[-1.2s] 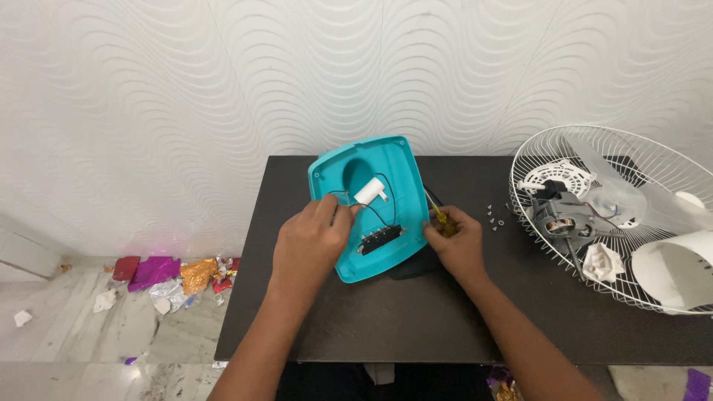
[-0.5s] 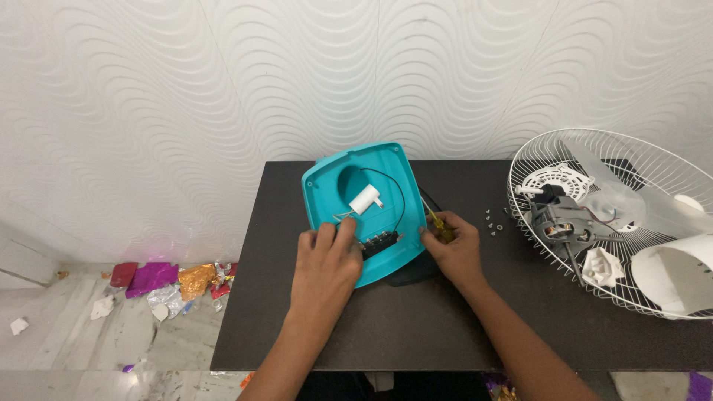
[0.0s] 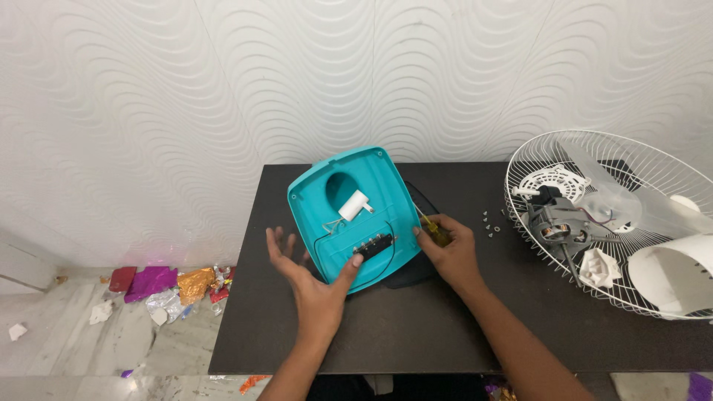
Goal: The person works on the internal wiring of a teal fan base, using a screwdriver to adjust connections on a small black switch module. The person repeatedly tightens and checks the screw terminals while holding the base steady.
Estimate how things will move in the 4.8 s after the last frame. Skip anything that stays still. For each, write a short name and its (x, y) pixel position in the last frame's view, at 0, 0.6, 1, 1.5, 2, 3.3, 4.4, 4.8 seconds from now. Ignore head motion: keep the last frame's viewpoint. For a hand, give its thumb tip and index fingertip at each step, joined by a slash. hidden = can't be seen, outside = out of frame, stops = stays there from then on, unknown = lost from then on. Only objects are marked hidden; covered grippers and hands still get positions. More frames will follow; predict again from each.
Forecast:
teal fan base: (356, 219) (354, 222) (327, 200) (366, 217) (363, 219) (359, 216) stops
yellow-handled screwdriver: (431, 226) (425, 224) (450, 215) (434, 230) (431, 229) stops
thin black wire: (334, 281) (335, 284) (303, 275) (320, 247) (316, 248) (374, 225) (301, 191) (312, 211)
left hand: (361, 256)/(268, 231) (334, 264)/(309, 233) (301, 230)/(287, 215) (333, 232)/(306, 216) (324, 248)/(311, 233) (404, 250)/(425, 224) (315, 187)/(318, 172) (340, 203)/(343, 180)
right hand: (415, 231)/(418, 225) (435, 217)/(418, 223) (427, 228)/(456, 233) (406, 244)/(426, 243) (406, 242)/(427, 245) (404, 250)/(410, 230) (402, 240)/(419, 241) (402, 239)/(422, 241)

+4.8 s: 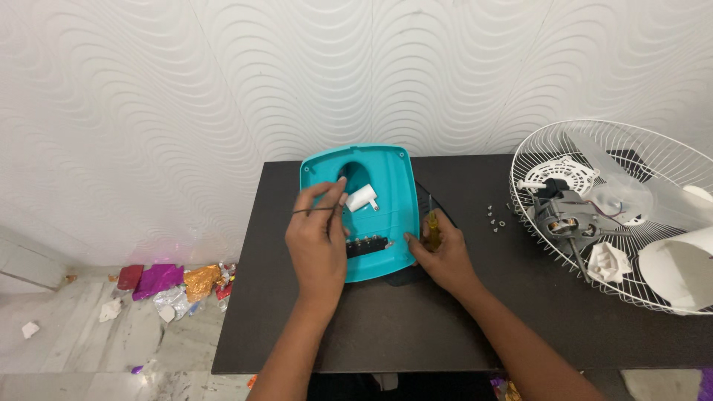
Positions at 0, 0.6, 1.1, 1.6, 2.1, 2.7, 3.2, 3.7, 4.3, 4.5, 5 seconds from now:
teal fan base: (361, 213) (358, 212) (357, 214) (358, 214) (361, 215) (365, 213) (360, 213) (324, 194) (338, 198) (357, 195) (333, 201)
yellow-handled screwdriver: (431, 224) (430, 224) (429, 224) (431, 225) (432, 225) (437, 223) (451, 206) (462, 228) (484, 202) (487, 210) (378, 279)
black base cover plate: (421, 247) (421, 247) (421, 247) (421, 247) (421, 247) (421, 247) (421, 247) (421, 247) (418, 221) (423, 155) (375, 185)
thin black wire: (312, 209) (309, 217) (335, 241) (354, 224) (352, 211) (351, 199) (363, 213) (333, 188) (340, 200) (362, 194) hidden
left hand: (341, 201)/(343, 177) (346, 194)/(351, 178) (405, 261)/(393, 263) (354, 242)/(349, 230) (344, 192)/(347, 196) (329, 194)/(272, 158) (326, 200)/(315, 191) (305, 193)/(291, 185) (317, 196)/(304, 189) (339, 192)/(326, 185) (338, 200)/(344, 187)
right hand: (406, 237)/(426, 238) (405, 237)/(424, 237) (405, 238)/(426, 238) (404, 237)/(426, 238) (405, 238)/(426, 239) (409, 237)/(428, 236) (442, 205)/(437, 223) (454, 231)/(467, 228) (460, 211)/(460, 210) (470, 205)/(479, 192) (373, 258)/(368, 233)

